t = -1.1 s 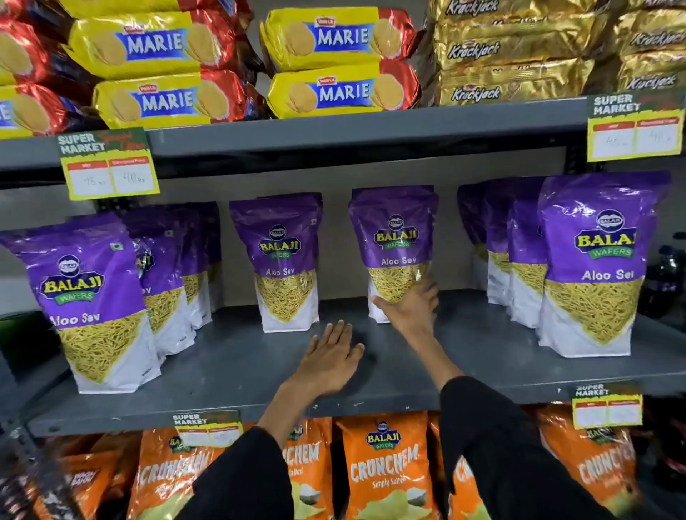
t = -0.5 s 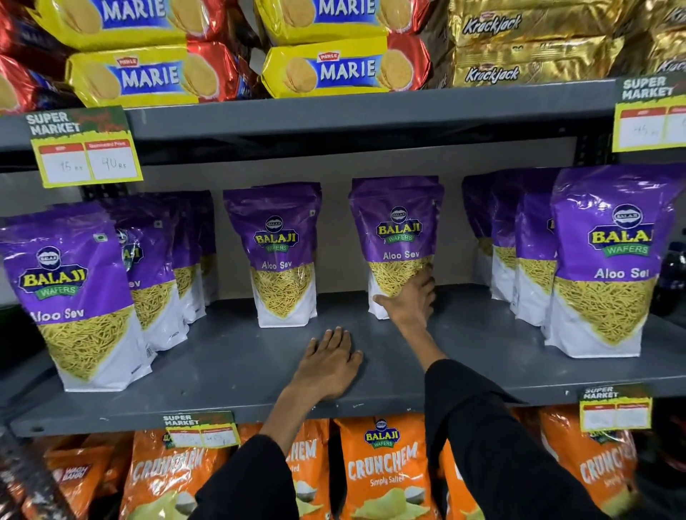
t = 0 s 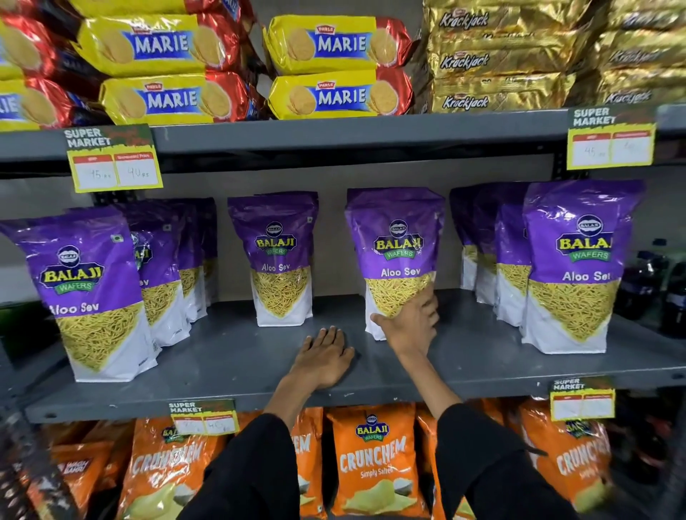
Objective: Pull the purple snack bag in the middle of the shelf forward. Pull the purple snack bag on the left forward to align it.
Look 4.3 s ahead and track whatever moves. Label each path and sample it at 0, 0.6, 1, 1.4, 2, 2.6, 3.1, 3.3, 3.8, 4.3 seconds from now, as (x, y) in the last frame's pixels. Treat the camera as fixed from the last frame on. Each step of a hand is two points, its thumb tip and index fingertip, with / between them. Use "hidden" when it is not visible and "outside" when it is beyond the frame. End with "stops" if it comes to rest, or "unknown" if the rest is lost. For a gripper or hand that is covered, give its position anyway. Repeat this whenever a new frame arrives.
purple Balaji Aloo Sev bag: (398, 264) (416, 283) (414, 285) (411, 279) (405, 272) stops
purple Balaji Aloo Sev bag: (278, 258) (278, 258) (278, 258) (278, 258) (278, 258) (278, 258) (278, 258) (277, 257) (278, 258) (268, 272)
left hand: (350, 346)/(339, 327) (352, 347)/(339, 330) (349, 353)/(341, 336) (352, 351)/(342, 332) (352, 352)/(341, 333) (345, 351)/(336, 336) (232, 351)/(231, 343) (221, 350)/(225, 338) (217, 352)/(220, 335) (217, 351)/(218, 335)
right hand: (369, 320)/(432, 286) (382, 349)/(454, 310) (381, 360)/(461, 309) (384, 353)/(451, 306) (379, 342)/(442, 301) (381, 340)/(402, 316) (256, 312)/(306, 290) (245, 309)/(311, 284) (244, 312)/(308, 284) (228, 335)/(295, 301)

